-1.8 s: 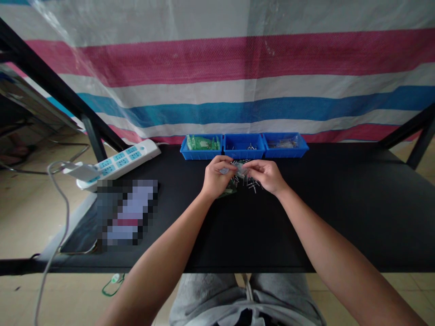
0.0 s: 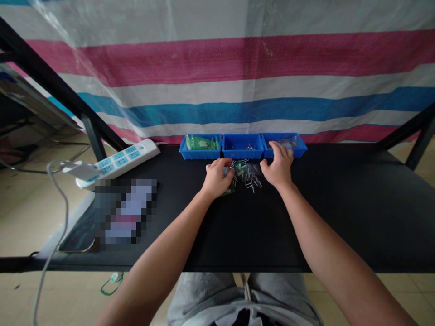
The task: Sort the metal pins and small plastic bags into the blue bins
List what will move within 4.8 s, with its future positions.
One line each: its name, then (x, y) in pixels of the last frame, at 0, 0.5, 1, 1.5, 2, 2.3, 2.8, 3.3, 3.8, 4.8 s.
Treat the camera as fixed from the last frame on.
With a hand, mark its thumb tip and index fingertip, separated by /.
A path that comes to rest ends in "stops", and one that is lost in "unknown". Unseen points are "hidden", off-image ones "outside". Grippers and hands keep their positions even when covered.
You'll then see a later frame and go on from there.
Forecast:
small clear plastic bag: (254, 169) (254, 169) (251, 170) (246, 166) (240, 168) (236, 169) (238, 167) (286, 143) (282, 143) (282, 143)
right hand: (264, 160)/(268, 143) (259, 162)/(257, 153) (246, 173)/(247, 164) (249, 158)/(248, 158) (241, 172)/(240, 165) (241, 168)/(238, 165) (243, 172)/(241, 167) (268, 154)/(275, 139) (252, 169)/(249, 167) (239, 181)/(241, 175)

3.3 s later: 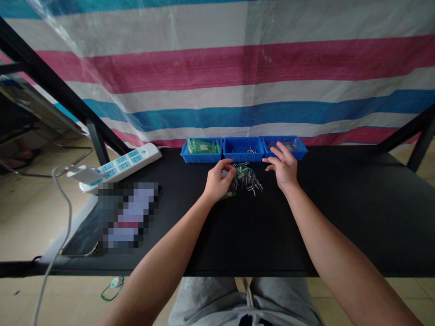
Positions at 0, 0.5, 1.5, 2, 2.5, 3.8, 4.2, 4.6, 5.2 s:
small bunch of metal pins: hidden hidden hidden (241, 177) (241, 171) (240, 170) (247, 160) (251, 151) (251, 151)
left hand: (235, 170)/(233, 161) (231, 172)/(233, 166) (235, 176)/(238, 172) (236, 176)/(238, 173) (240, 173)/(240, 170) (235, 166)/(234, 174) stops
right hand: (268, 157)/(275, 142) (253, 171)/(250, 170) (240, 184)/(242, 177) (242, 178)/(244, 174) (241, 174)/(239, 168) (246, 175)/(244, 174) (256, 166)/(253, 162) (263, 161)/(262, 151) (253, 171)/(251, 172)

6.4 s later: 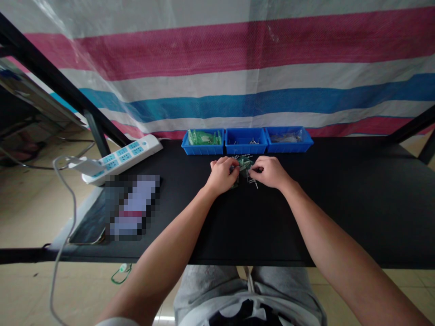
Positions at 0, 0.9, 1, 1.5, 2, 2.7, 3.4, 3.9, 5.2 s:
small bunch of metal pins: (250, 171) (243, 165) (242, 165) (243, 160) (244, 157) (245, 160) (254, 142) (254, 142) hidden
left hand: (237, 168)/(239, 167) (243, 175)/(248, 164) (242, 174)/(247, 163) (240, 160)/(238, 165) (238, 160)/(238, 158) (239, 160)/(238, 166) (236, 158)/(236, 158) (231, 164)/(235, 160) (236, 165)/(239, 162)
right hand: (249, 171)/(251, 174) (245, 167)/(247, 176) (243, 168)/(245, 176) (248, 165)/(246, 165) (249, 161)/(248, 166) (248, 165)/(246, 163) (269, 151)/(266, 139) (253, 165)/(252, 165) (251, 160)/(245, 157)

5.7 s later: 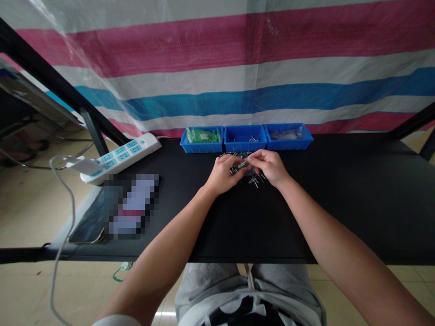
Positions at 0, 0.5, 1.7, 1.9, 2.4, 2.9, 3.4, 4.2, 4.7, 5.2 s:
small bunch of metal pins: (244, 162) (243, 161) (256, 140) (253, 140) (253, 140) hidden hidden hidden hidden hidden
small bunch of metal pins: hidden hidden hidden hidden hidden hidden (242, 169) (244, 161) stops
left hand: (245, 169)/(243, 164) (239, 160)/(240, 164) (240, 159)/(239, 167) (240, 159)/(240, 165) (233, 163)/(238, 159) (231, 166)/(239, 160) (235, 163)/(240, 161) (244, 165)/(245, 164) stops
right hand: (246, 159)/(249, 160) (246, 158)/(246, 163) (261, 149)/(260, 138) (266, 147)/(266, 133) (257, 154)/(257, 154) (244, 174)/(238, 169) (245, 172)/(244, 171) (243, 163)/(244, 169) (246, 161)/(245, 160) (250, 159)/(252, 166)

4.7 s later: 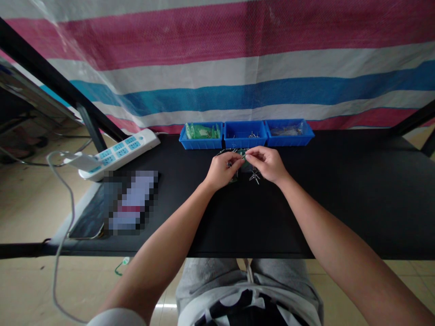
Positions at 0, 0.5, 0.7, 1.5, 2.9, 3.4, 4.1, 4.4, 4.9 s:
small bunch of metal pins: (243, 155) (246, 156) (246, 156) (247, 150) (253, 135) hidden hidden hidden hidden
left hand: (243, 160)/(242, 160) (241, 161)/(241, 155) (241, 160)/(241, 157) (238, 154)/(240, 158) (230, 161)/(236, 155) (230, 164)/(239, 155) (239, 160)/(240, 154) (230, 158)/(234, 160) (240, 159)/(236, 159)
right hand: (245, 157)/(245, 157) (249, 155)/(252, 162) (251, 152)/(255, 165) (257, 149)/(252, 152) (251, 159)/(251, 155) (244, 163)/(251, 157) (250, 156)/(257, 154) (247, 162)/(256, 164) (247, 156)/(252, 154)

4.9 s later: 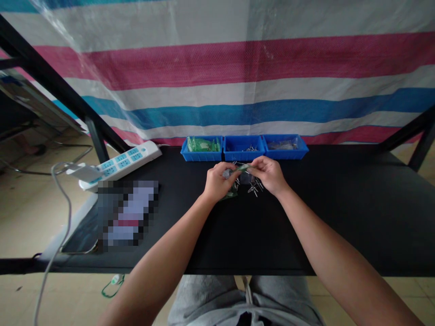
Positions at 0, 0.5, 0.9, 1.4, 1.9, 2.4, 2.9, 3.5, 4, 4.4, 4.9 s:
small green plastic bag: (241, 168) (229, 156) (204, 143) stops
small green plastic bag: (230, 193) (230, 193) (230, 193) (230, 193) (228, 191) (230, 187) (235, 185) (243, 181) (243, 186) stops
pile of metal pins: (249, 184) (249, 184) (249, 184) (249, 184) (240, 174) (237, 174) (237, 173) (241, 171) stops
left hand: (239, 172)/(235, 171) (227, 162)/(226, 161) (211, 152)/(203, 143) (221, 161)/(208, 145) (233, 181)/(225, 163) (232, 203)/(227, 165) (242, 199)/(233, 166) (249, 189)/(239, 162) (238, 180)/(236, 164) (231, 172)/(232, 165) (233, 166)/(234, 166)
right hand: (246, 169)/(251, 167) (250, 165)/(251, 161) (248, 168)/(248, 163) (248, 170)/(246, 164) (244, 194)/(242, 163) (235, 187)/(242, 162) (235, 183)/(238, 164) (244, 173)/(241, 168) (245, 171)/(242, 174) (254, 169)/(251, 172) (251, 166)/(249, 170)

